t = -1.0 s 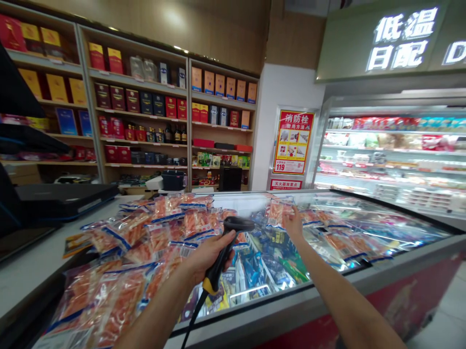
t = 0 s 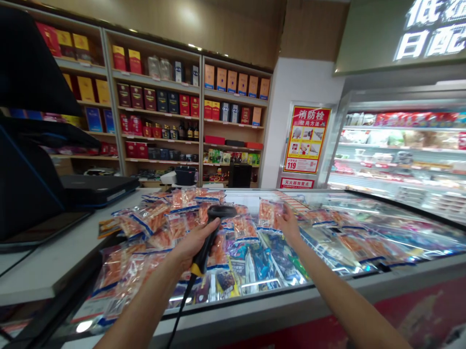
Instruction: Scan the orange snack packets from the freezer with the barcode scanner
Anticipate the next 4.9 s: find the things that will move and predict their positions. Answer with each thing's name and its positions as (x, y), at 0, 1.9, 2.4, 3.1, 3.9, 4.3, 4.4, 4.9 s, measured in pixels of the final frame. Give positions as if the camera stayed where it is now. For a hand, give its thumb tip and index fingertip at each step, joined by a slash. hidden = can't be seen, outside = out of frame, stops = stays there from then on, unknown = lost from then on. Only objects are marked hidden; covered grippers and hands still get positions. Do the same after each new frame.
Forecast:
black and yellow barcode scanner: (210, 235) (254, 240) (244, 241) (222, 231) (201, 231) (239, 230) (247, 230) (259, 230)
orange snack packet: (270, 215) hidden hidden (244, 243) stops
orange snack packet: hidden (307, 234) (290, 216) (280, 211) (240, 210) hidden hidden hidden
left hand: (221, 219)/(219, 230) (264, 225)/(261, 238) (257, 226)/(255, 241) (232, 216)/(231, 229) (212, 215)/(210, 227) (247, 217)/(245, 231) (255, 217)/(253, 231) (268, 218)/(266, 231)
right hand: (277, 214)/(283, 204) (311, 225)/(314, 237) (298, 214)/(295, 218) (289, 209)/(285, 216) (245, 206)/(244, 201) (283, 212)/(283, 206) (297, 215)/(297, 209) (317, 220)/(310, 214)

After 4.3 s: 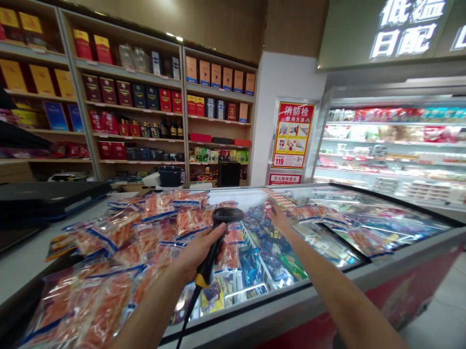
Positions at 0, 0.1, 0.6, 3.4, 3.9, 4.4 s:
black and yellow barcode scanner: (216, 239) (226, 238) (241, 237) (205, 243) (210, 243) (244, 245)
orange snack packet: (306, 212) (306, 212) (305, 213) hidden (247, 221) hidden
left hand: (226, 224)/(224, 239) (236, 223)/(234, 238) (250, 222)/(249, 236) (216, 225)/(216, 241) (223, 226)/(219, 240) (256, 229)/(254, 242)
right hand: (270, 211)/(270, 204) (284, 213)/(284, 207) (304, 217)/(298, 211) unknown

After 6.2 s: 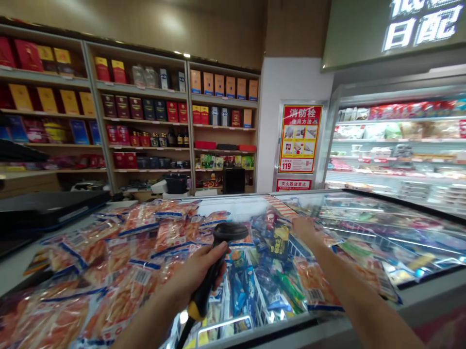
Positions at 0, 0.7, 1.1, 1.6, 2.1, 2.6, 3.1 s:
black and yellow barcode scanner: (216, 260) (184, 287) (182, 292) (172, 297) (158, 293) (158, 292) (158, 289)
orange snack packet: (307, 233) (280, 234) (260, 236) (247, 236) (241, 240) (225, 251) (224, 238)
left hand: (226, 242)/(227, 255) (199, 261)/(200, 279) (196, 267)/(199, 284) (190, 273)/(189, 294) (176, 268)/(177, 288) (176, 266)/(175, 287) (174, 263)/(174, 281)

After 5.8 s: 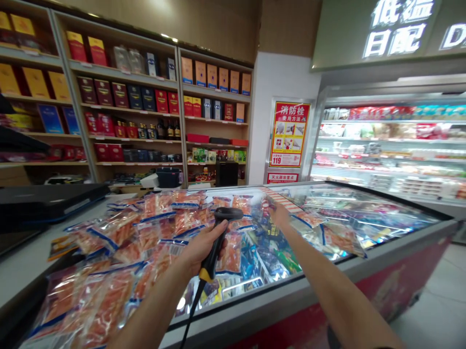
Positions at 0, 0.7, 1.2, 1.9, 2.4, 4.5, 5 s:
black and yellow barcode scanner: (218, 238) (238, 235) (215, 240) (214, 248) (216, 249) stops
orange snack packet: (309, 219) (290, 217) (282, 229) (274, 208) (272, 206) hidden hidden
orange snack packet: (342, 238) (342, 238) (342, 238) (342, 238) (342, 238) (280, 230) (263, 206)
left hand: (228, 221)/(225, 234) (247, 220)/(246, 231) (224, 222)/(224, 235) (226, 230)/(224, 244) (229, 230)/(227, 245) (228, 230)/(226, 244) (230, 231)/(229, 247)
right hand: (270, 208)/(274, 203) (285, 226)/(283, 223) (279, 224)/(285, 225) (280, 203)/(281, 206) (277, 198)/(277, 202) (279, 214)/(283, 221) (268, 197)/(270, 201)

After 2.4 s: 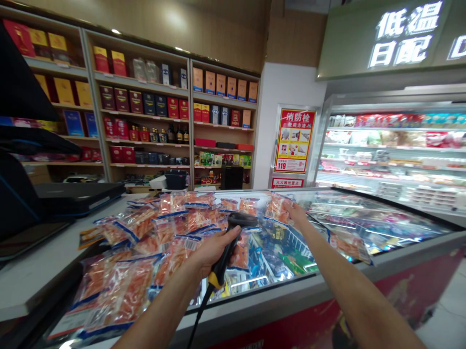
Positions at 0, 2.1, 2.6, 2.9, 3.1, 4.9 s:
black and yellow barcode scanner: (229, 242) (229, 242) (232, 244) (210, 236) (192, 237) (219, 227)
orange snack packet: (350, 244) (286, 230) (272, 207) (252, 201) (243, 198) (251, 205)
left hand: (241, 226)/(239, 240) (240, 227)/(238, 239) (242, 227)/(241, 242) (219, 222)/(218, 235) (201, 220)/(201, 233) (222, 215)/(224, 226)
right hand: (283, 201)/(283, 205) (285, 217)/(289, 224) (275, 200)/(277, 204) unknown

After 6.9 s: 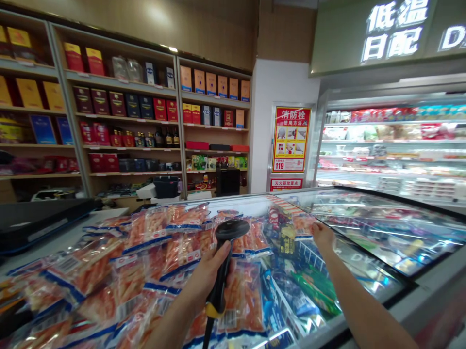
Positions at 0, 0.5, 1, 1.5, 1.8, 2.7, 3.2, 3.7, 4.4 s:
black and yellow barcode scanner: (223, 260) (224, 258) (222, 257) (225, 259) (226, 260) (227, 260) (233, 270) (234, 268) (226, 260)
orange snack packet: (304, 227) (295, 226) (284, 227) (275, 216) (277, 217) (283, 219) (282, 218) (293, 218) (302, 222)
left hand: (231, 242)/(232, 260) (231, 241)/(231, 257) (229, 240)/(230, 256) (231, 243)/(231, 260) (233, 243)/(233, 262) (236, 246)/(235, 264) (242, 254)/(242, 268) (243, 254)/(242, 270) (233, 244)/(233, 261)
right hand: (314, 225)/(313, 226) (294, 227)/(293, 223) (265, 226)/(272, 237) (286, 217)/(283, 219) (287, 218)/(284, 218) (295, 222)/(292, 222) (293, 220)/(290, 221) (305, 221)/(302, 221) (327, 227)/(329, 223)

